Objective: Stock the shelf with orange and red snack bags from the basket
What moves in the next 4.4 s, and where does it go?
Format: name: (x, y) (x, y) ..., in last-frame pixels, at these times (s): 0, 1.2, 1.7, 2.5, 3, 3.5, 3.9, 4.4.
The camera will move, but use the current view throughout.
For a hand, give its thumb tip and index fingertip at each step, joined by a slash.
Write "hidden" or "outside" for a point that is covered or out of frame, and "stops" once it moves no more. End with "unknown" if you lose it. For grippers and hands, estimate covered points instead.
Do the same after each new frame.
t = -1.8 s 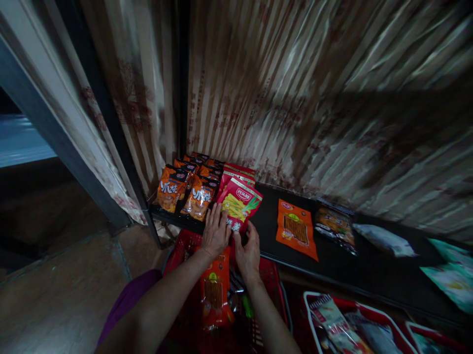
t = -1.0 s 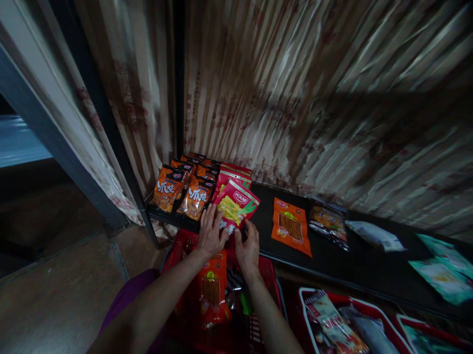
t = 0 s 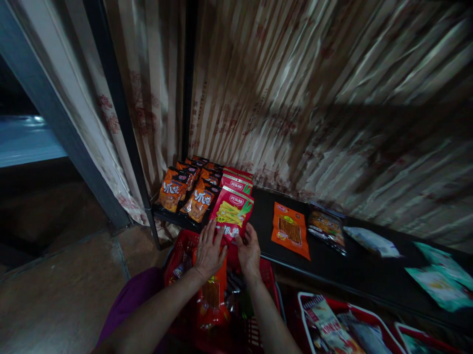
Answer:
red snack bag with yellow sticks picture: (230, 215) (231, 206) (232, 205) (231, 213) (230, 213) (231, 210) stops
left hand: (223, 245)/(224, 228) (226, 232)/(227, 215) (226, 233)/(225, 213) (227, 241)/(221, 219) (227, 242)/(224, 221) (228, 239)/(223, 218) (230, 236)/(224, 215) (229, 233)/(234, 216)
right hand: (238, 235)/(246, 223) (238, 222)/(247, 213) (237, 221)/(244, 214) (241, 222)/(248, 218) unknown

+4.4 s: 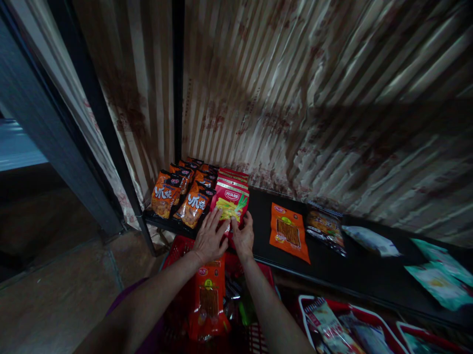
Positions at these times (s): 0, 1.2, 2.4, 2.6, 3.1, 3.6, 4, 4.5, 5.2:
left hand: (225, 239)/(230, 220) (229, 229)/(227, 209) unknown
right hand: (235, 218)/(247, 212) (244, 209)/(242, 210) (247, 206)/(243, 207) (252, 204)/(240, 209) (241, 205)/(240, 208) (242, 206)/(241, 210) (242, 205)/(242, 210) (242, 208)/(250, 203) (236, 233)/(240, 225)

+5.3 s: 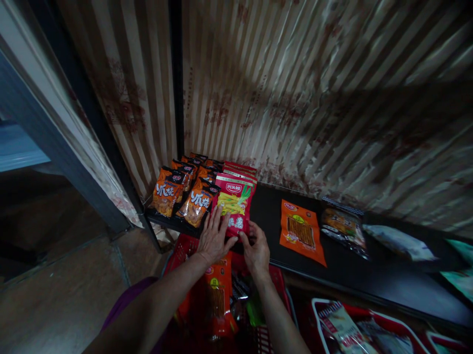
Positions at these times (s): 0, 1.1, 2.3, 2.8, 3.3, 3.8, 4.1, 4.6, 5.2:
left hand: (235, 237)/(230, 213) (223, 240)/(225, 219) (198, 216)/(195, 199) (200, 219)/(192, 200) (199, 218)/(190, 199) (224, 231)/(219, 210) (226, 220)/(219, 203) (228, 216)/(217, 199) (228, 202)/(217, 192)
right hand: (243, 231)/(247, 223) (231, 217)/(233, 205) (204, 196)/(206, 184) (206, 214)/(205, 200) (225, 235)/(226, 220) (250, 223)/(256, 213) (250, 214)/(253, 208) (248, 215)/(252, 210) (249, 201)/(252, 199)

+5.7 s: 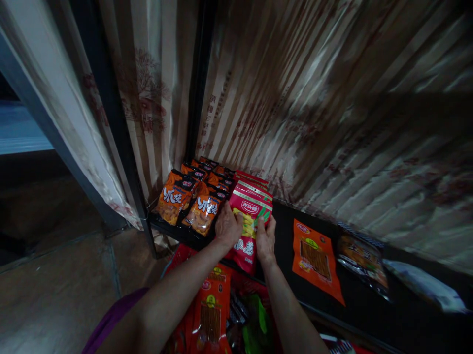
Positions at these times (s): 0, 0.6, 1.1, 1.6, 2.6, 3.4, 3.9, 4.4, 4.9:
left hand: (238, 214)/(227, 203) (237, 212)/(228, 203) (238, 212)/(229, 203) (239, 212)/(231, 202) (245, 200)/(231, 195) (241, 199)/(231, 196) (241, 200)/(230, 194) (247, 222)/(244, 204) (257, 240)/(252, 215)

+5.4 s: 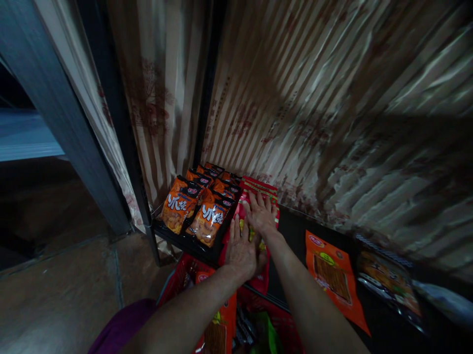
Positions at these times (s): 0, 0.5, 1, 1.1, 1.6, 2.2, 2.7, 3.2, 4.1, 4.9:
right hand: (244, 202)/(250, 191) (243, 199)/(243, 189) (238, 196)/(237, 194) (238, 196)/(236, 193) (239, 198)/(237, 191) (238, 200)/(236, 195) (239, 201)/(234, 194) unknown

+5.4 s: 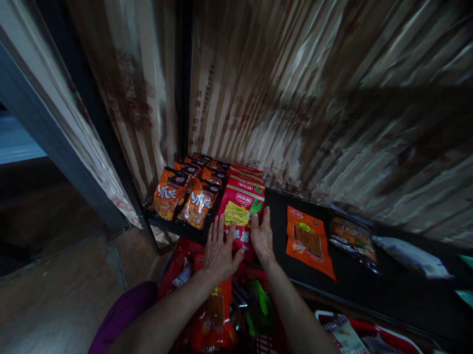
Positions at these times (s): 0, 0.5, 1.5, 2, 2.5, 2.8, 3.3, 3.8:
left hand: (240, 249)/(235, 222) (239, 242)/(234, 217) stops
right hand: (255, 213)/(266, 208) (254, 211)/(260, 206) (256, 218)/(258, 212) (257, 214)/(260, 210) (253, 219)/(257, 213) (252, 215)/(256, 210) (247, 216)/(253, 210) (247, 217)/(252, 211)

